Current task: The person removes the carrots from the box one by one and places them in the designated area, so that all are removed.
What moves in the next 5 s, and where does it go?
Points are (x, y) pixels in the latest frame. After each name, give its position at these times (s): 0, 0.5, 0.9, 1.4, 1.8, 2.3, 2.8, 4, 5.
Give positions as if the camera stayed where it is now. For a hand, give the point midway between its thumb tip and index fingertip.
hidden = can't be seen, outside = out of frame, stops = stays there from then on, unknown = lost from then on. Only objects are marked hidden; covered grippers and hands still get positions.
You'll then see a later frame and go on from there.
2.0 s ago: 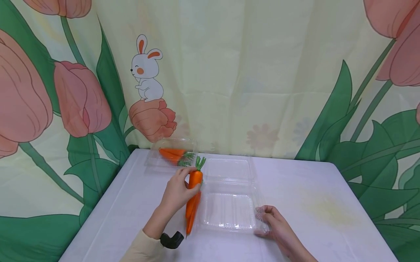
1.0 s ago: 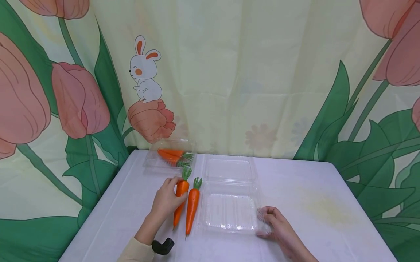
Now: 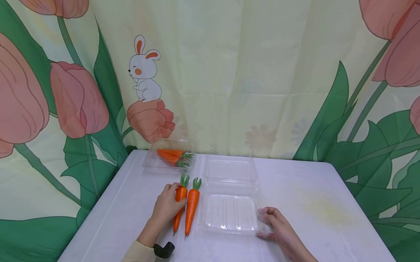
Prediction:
clear plastic clamshell box: (230, 197) (230, 197) (230, 197) (233, 198) (237, 199) (242, 198) (246, 199) (264, 201) (285, 203)
clear plastic clamshell box: (171, 156) (171, 156) (171, 156) (171, 156) (171, 156) (171, 156) (171, 156) (173, 157) (184, 159)
orange toy carrot: (173, 153) (173, 153) (173, 153) (173, 153) (173, 153) (173, 153) (173, 153) (174, 153) (185, 154)
orange toy carrot: (169, 157) (169, 157) (169, 157) (169, 157) (169, 157) (169, 157) (169, 157) (170, 158) (182, 160)
left hand: (185, 195) (185, 193) (185, 191) (182, 187) (174, 178) (164, 165) (155, 160) (149, 157) (161, 160)
right hand: (266, 213) (267, 213) (267, 213) (270, 213) (273, 214) (279, 215) (283, 216) (306, 219) (331, 226)

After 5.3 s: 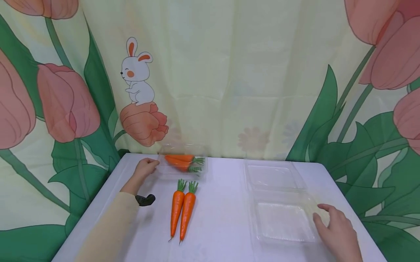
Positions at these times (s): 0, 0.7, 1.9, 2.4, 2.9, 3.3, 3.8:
clear plastic clamshell box: (280, 204) (281, 205) (306, 202) (315, 200) stops
clear plastic clamshell box: (182, 162) (186, 162) (213, 166) (226, 172) (232, 179) (234, 186) (236, 192)
orange toy carrot: (182, 158) (187, 158) (212, 163) (224, 168) (229, 174) (231, 181) (232, 187)
orange toy carrot: (179, 164) (184, 164) (209, 169) (221, 174) (227, 181) (229, 188) (230, 195)
left hand: (157, 163) (165, 158) (191, 162) (205, 169) (211, 177) (212, 186) (208, 190)
right hand: (314, 211) (251, 216) (282, 215) (292, 212) (295, 211) (294, 211) (281, 209)

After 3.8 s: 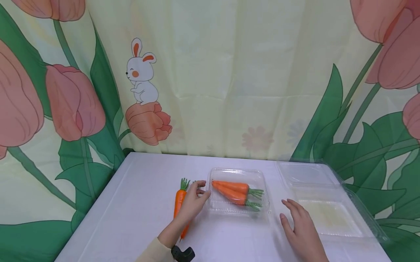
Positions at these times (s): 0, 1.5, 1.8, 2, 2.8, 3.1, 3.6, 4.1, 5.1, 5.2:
clear plastic clamshell box: (238, 191) (239, 195) (239, 195) (240, 196) (242, 195) (241, 195) (240, 201) stops
orange toy carrot: (235, 187) (236, 191) (236, 191) (237, 191) (239, 190) (238, 190) (237, 195) (237, 196) (237, 200) (237, 200)
orange toy carrot: (232, 194) (235, 199) (235, 199) (235, 199) (237, 198) (237, 198) (236, 204) (236, 206) (235, 211) (235, 211)
left hand: (211, 189) (211, 208) (211, 209) (212, 209) (214, 213) (209, 205) (208, 197) (211, 199) stops
right hand: (284, 210) (275, 215) (274, 215) (274, 216) (276, 216) (276, 216) (277, 220) (280, 214) (287, 192) (286, 189)

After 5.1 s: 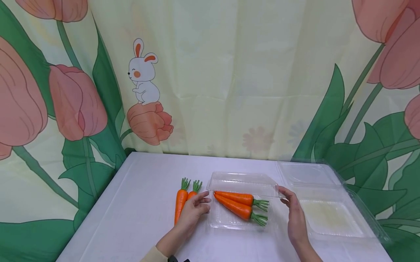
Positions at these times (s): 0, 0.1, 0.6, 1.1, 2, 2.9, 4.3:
left hand: (211, 201) (211, 202) (211, 202) (209, 203) (209, 205) (210, 201) (247, 205)
right hand: (287, 192) (287, 189) (282, 176) (275, 177) (272, 187) (273, 200) (273, 213)

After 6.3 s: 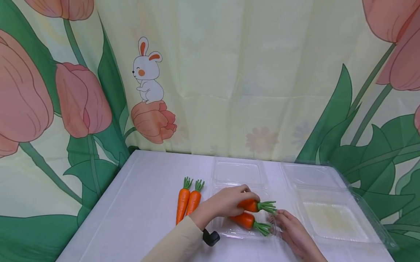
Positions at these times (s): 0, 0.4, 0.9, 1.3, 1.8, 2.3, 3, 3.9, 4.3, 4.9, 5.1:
orange toy carrot: (243, 204) (239, 200) (232, 191) (218, 185) (199, 189) (184, 193) (170, 202) (172, 205) stops
left hand: (255, 207) (250, 200) (238, 184) (222, 173) (202, 177) (188, 180) (172, 190) (173, 194) (172, 191) (171, 186) (176, 185)

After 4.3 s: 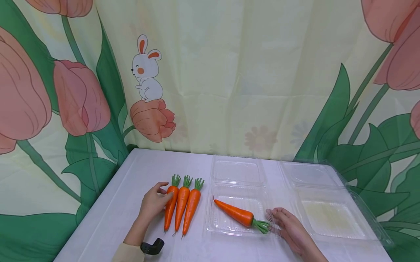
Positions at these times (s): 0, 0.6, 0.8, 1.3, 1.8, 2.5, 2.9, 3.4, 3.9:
left hand: (171, 190) (171, 185) (175, 183) (193, 184) (219, 186) (244, 206) (249, 217) (245, 218) (245, 217)

